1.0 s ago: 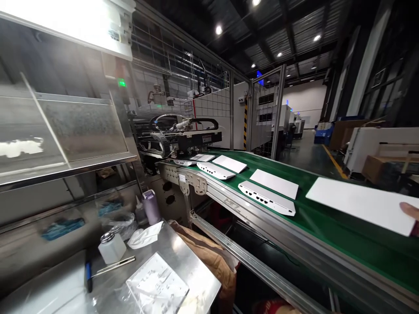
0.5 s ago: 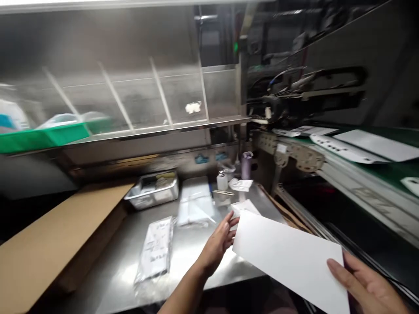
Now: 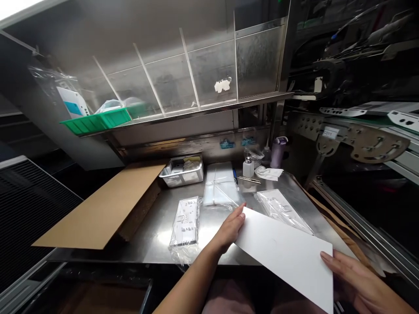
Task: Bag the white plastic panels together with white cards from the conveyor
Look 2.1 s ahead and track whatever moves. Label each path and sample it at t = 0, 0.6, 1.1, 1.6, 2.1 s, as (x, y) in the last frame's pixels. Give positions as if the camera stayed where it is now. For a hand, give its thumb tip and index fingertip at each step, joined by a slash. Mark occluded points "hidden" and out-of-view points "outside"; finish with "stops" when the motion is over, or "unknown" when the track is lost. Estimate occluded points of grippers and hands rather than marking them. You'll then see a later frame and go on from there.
white rectangular plastic panel: (285, 253) (286, 224) (276, 229) stops
left hand: (247, 215)/(245, 203) (269, 250)/(274, 229) (267, 257)/(267, 229) (271, 269)/(264, 226) (265, 261)/(263, 228)

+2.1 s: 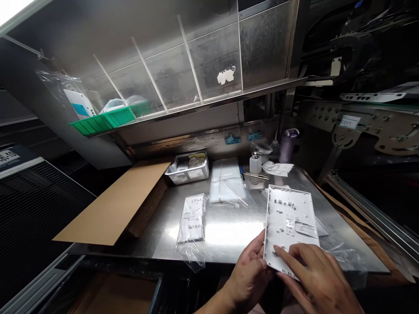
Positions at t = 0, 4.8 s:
white rectangular plastic panel: (291, 229) (297, 213)
left hand: (275, 265)/(273, 229) (232, 178)/(231, 181)
right hand: (286, 270)/(277, 248) (265, 224)/(265, 216)

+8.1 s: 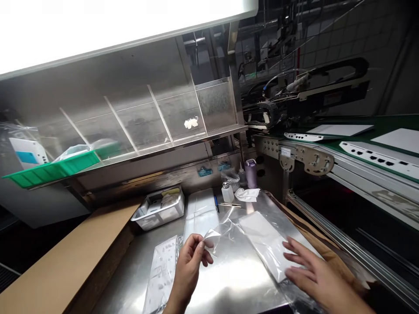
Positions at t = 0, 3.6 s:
left hand: (204, 240)/(205, 245) (216, 248)/(222, 265)
right hand: (293, 262)/(293, 238) (311, 266)/(299, 264)

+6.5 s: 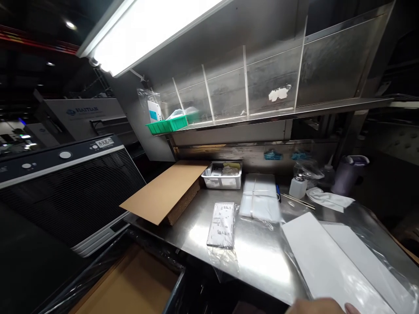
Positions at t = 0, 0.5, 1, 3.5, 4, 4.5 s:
white rectangular plastic panel: hidden (301, 248) (215, 213) (231, 211) stops
white rectangular plastic panel: hidden hidden hidden hidden outside (402, 275)
clear plastic bag: hidden (302, 258) (218, 231) (251, 225) stops

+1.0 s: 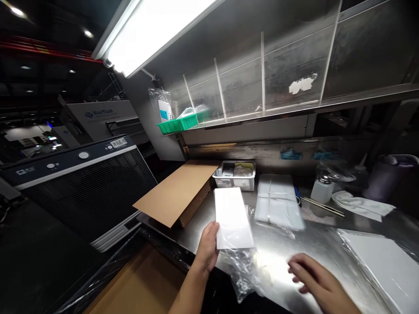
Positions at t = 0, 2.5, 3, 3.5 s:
white rectangular plastic panel: (232, 218) (251, 216) stops
clear plastic bag: (236, 237) (288, 241) stops
left hand: (221, 222)/(225, 225) outside (355, 254)/(346, 233) unknown

